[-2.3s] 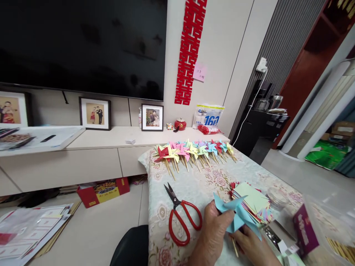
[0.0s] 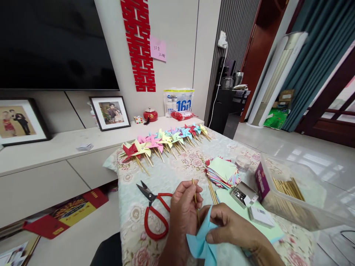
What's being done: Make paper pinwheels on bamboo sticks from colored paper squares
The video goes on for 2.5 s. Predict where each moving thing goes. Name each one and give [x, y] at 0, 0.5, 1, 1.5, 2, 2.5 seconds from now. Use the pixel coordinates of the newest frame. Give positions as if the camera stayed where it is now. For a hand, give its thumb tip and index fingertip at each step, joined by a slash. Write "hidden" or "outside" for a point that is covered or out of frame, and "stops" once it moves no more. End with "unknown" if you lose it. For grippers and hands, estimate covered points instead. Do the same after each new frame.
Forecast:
light blue paper pinwheel: [214, 217] [218, 214] [223, 208] [224, 206] stops
bamboo stick: [196, 199] [202, 188] [208, 188] [215, 193] stops
left hand: [198, 183]/[197, 183] [205, 188]/[203, 191] [206, 190]/[210, 188] [213, 194]/[217, 193] stops

